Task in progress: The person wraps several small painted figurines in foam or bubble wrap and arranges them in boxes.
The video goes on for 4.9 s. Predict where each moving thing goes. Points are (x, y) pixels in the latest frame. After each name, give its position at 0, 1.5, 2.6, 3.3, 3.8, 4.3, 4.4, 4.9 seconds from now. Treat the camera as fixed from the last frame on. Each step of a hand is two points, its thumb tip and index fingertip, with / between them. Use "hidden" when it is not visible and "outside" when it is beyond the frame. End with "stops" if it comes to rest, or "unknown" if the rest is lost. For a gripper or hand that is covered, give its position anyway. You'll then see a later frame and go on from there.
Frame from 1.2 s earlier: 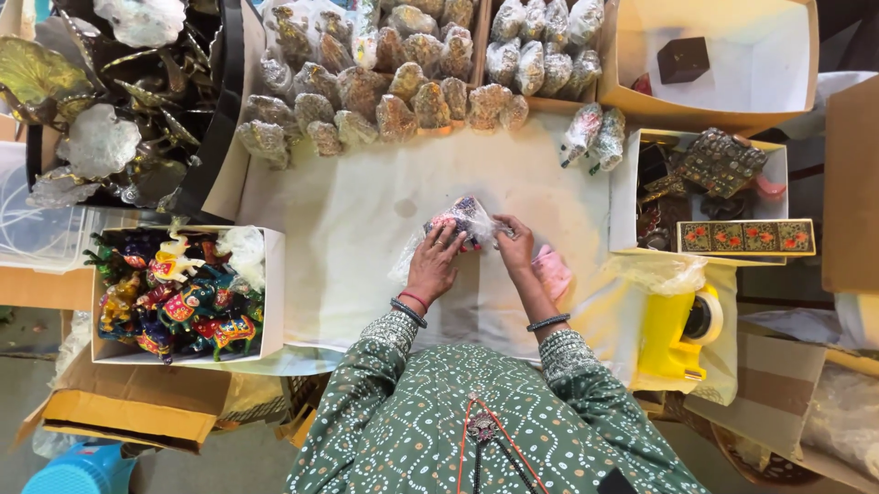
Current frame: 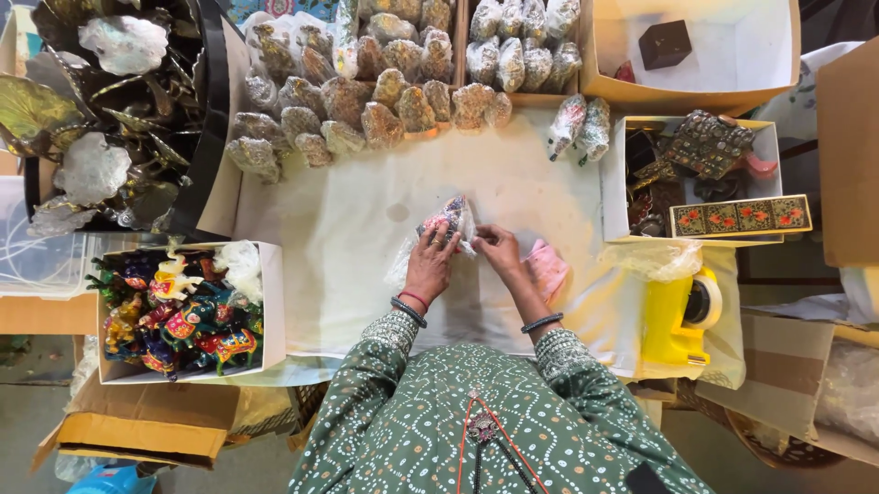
painted figurine in clear plastic wrap: (450, 225) (451, 221) (444, 223) (427, 229) (415, 232) (437, 249) stops
left hand: (444, 263)/(458, 233) (450, 271)/(457, 230) (441, 254)/(440, 227) (418, 264)/(398, 242) (386, 248)/(374, 232) (416, 243)/(409, 226) (427, 242)/(413, 225) (433, 248)/(430, 240)
right hand: (473, 237)/(477, 226) (463, 235)/(471, 230) (461, 231)/(468, 223) (438, 247)/(429, 203) (430, 238)/(430, 206) (438, 234)/(430, 243) (444, 232)/(432, 241) (448, 228)/(442, 245)

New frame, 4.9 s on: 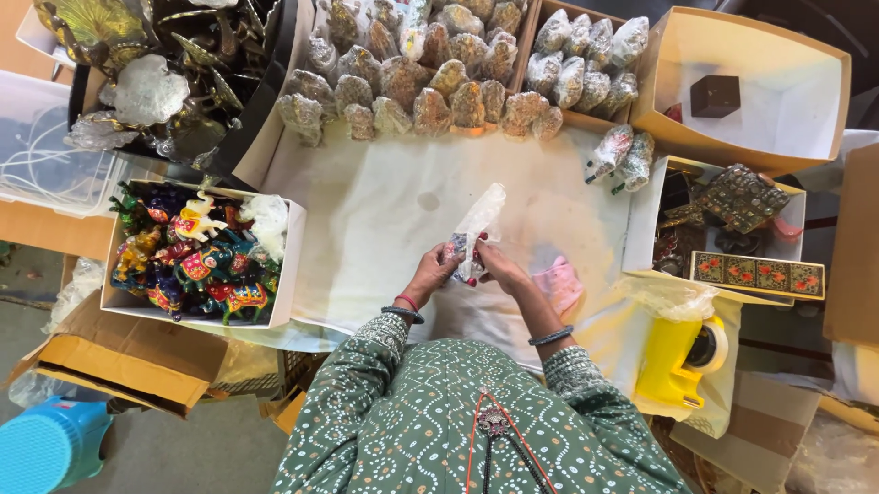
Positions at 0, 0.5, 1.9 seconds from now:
left hand: (464, 254)/(460, 245) (461, 251)/(462, 246) (467, 271)/(471, 266)
right hand: (479, 237)/(468, 252) (467, 257)/(469, 257) (467, 249)/(458, 222)

